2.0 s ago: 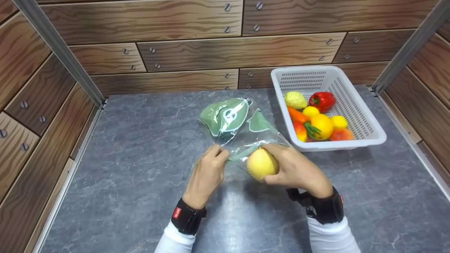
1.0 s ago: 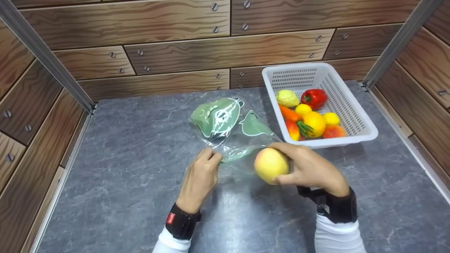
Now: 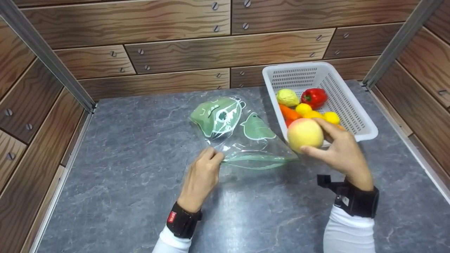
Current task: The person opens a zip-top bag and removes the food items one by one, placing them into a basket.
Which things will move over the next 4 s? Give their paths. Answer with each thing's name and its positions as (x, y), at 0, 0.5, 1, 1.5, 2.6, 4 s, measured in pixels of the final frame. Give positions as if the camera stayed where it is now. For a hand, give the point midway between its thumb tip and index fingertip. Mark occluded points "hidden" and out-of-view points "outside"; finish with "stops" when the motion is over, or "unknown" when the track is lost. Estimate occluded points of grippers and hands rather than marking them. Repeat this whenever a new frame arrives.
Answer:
yellow-pink peach: (305, 136) (325, 121) (328, 117) (327, 110) (312, 104) (312, 104)
right hand: (310, 138) (328, 125) (332, 119) (333, 111) (335, 110) (273, 150)

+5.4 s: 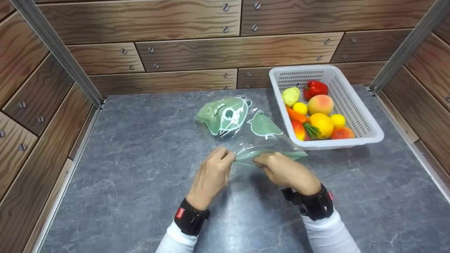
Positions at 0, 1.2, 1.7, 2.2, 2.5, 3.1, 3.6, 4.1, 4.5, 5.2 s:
clear zip-top bag with green print: (245, 131) (245, 133) (241, 130) (240, 129) (240, 129) (238, 129) stops
dark green avocado: hidden hidden hidden hidden hidden hidden hidden hidden (223, 141) (242, 150)

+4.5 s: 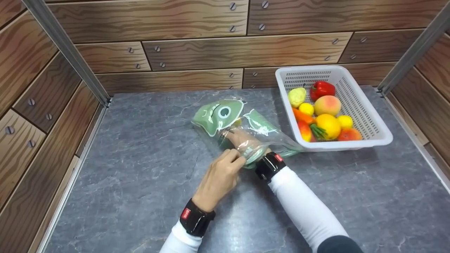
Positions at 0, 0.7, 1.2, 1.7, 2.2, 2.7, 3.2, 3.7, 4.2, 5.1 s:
dark green avocado: (228, 141) (247, 151) (256, 153) (262, 155) (270, 157) (284, 157) (300, 146) (317, 126) (324, 118) (327, 116)
right hand: (230, 146) (253, 151) (259, 157) (267, 163) (275, 165) (286, 159) (304, 149) (320, 129) (328, 122) (333, 120)

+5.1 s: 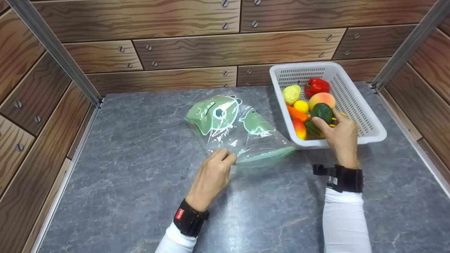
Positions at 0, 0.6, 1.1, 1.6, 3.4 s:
right hand: (327, 117) (328, 122) (321, 120) (290, 141) (253, 163)

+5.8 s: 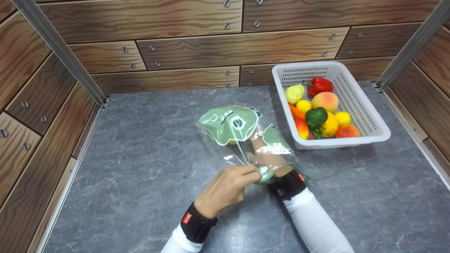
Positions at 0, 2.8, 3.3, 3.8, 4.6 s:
clear zip-top bag with green print: (246, 141) (253, 134) (252, 133) (251, 132) (248, 131)
yellow lemon: hidden hidden (255, 158) (261, 158) (271, 159)
left hand: (264, 182) (243, 161) stops

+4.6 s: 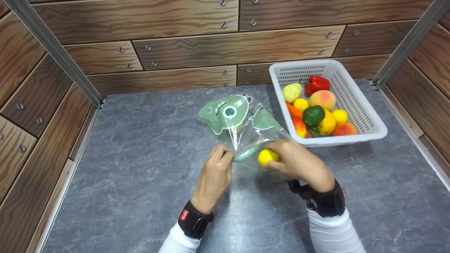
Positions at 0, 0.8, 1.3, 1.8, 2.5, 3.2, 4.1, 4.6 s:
yellow lemon: (269, 158) (280, 150) (292, 135) (301, 120) (301, 117) (298, 110) (290, 98) (290, 98)
right hand: (270, 163) (281, 152) (296, 136) (304, 123) (306, 119) (311, 119) (306, 123) (294, 135)

